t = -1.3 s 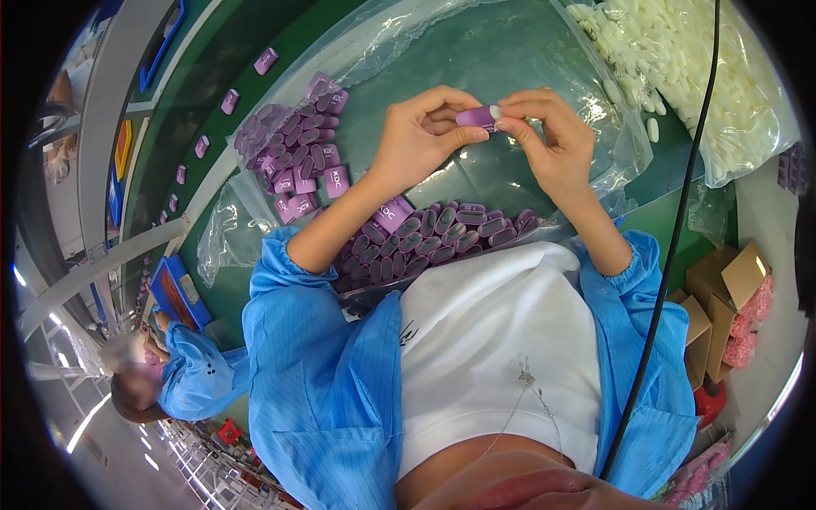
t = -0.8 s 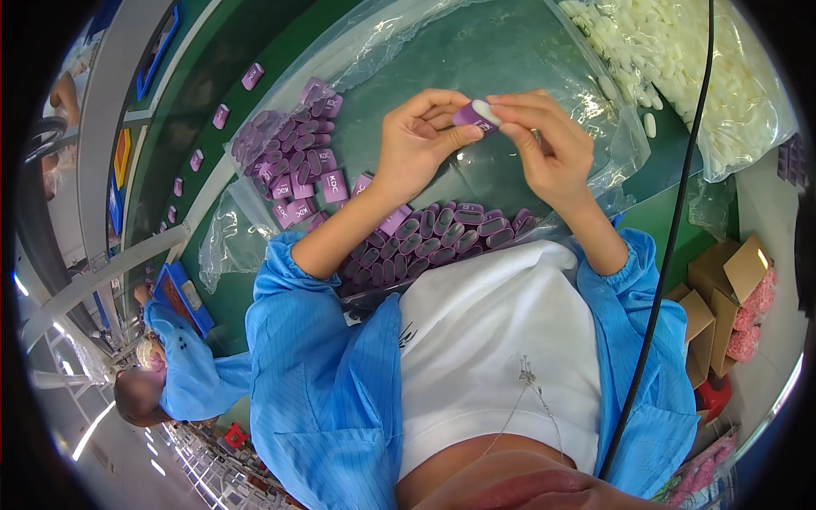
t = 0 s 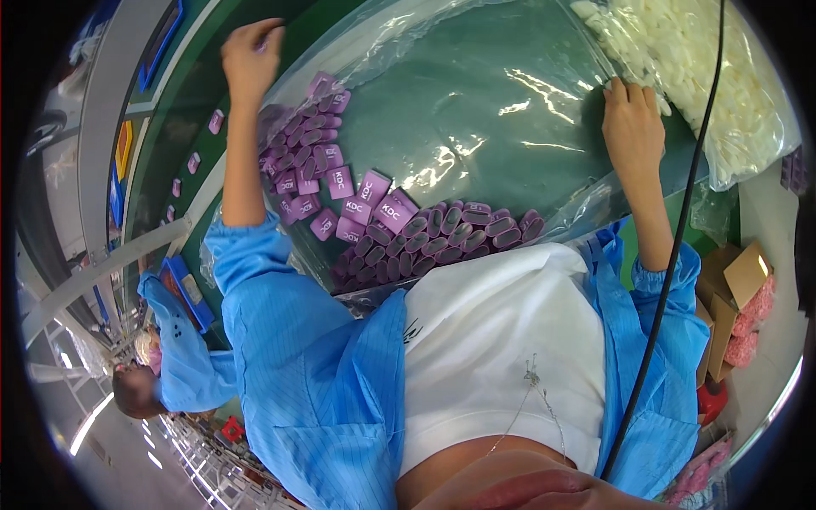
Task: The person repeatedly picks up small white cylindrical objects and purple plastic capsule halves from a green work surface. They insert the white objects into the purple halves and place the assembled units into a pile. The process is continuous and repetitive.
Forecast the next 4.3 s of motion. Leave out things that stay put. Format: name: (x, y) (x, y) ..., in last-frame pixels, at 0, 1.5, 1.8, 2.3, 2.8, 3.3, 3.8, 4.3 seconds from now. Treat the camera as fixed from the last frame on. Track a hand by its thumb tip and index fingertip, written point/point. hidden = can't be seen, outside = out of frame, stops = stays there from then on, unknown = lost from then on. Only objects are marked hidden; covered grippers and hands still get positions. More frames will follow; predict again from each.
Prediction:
purple plastic cap: (263, 42) (235, 85) stops
purple plastic cap: hidden (462, 116) (466, 123) (445, 122) (446, 123) (450, 126) (277, 29) (255, 54)
white oval insert: hidden (548, 90) (501, 109) (488, 115) (477, 121) (466, 126) hidden hidden
left hand: (285, 36)/(277, 29) (472, 129)/(455, 105) (473, 134)/(464, 112) (470, 135)/(469, 118) (472, 137)/(470, 119) (473, 139)/(471, 120) (277, 31)/(273, 13) (368, 78)/(373, 44)
right hand: (611, 93)/(616, 84) (549, 99)/(554, 96) (513, 118)/(510, 108) (480, 137)/(465, 124) (480, 135)/(469, 122) (487, 145)/(480, 120) (599, 68)/(601, 55) (623, 24)/(628, 8)

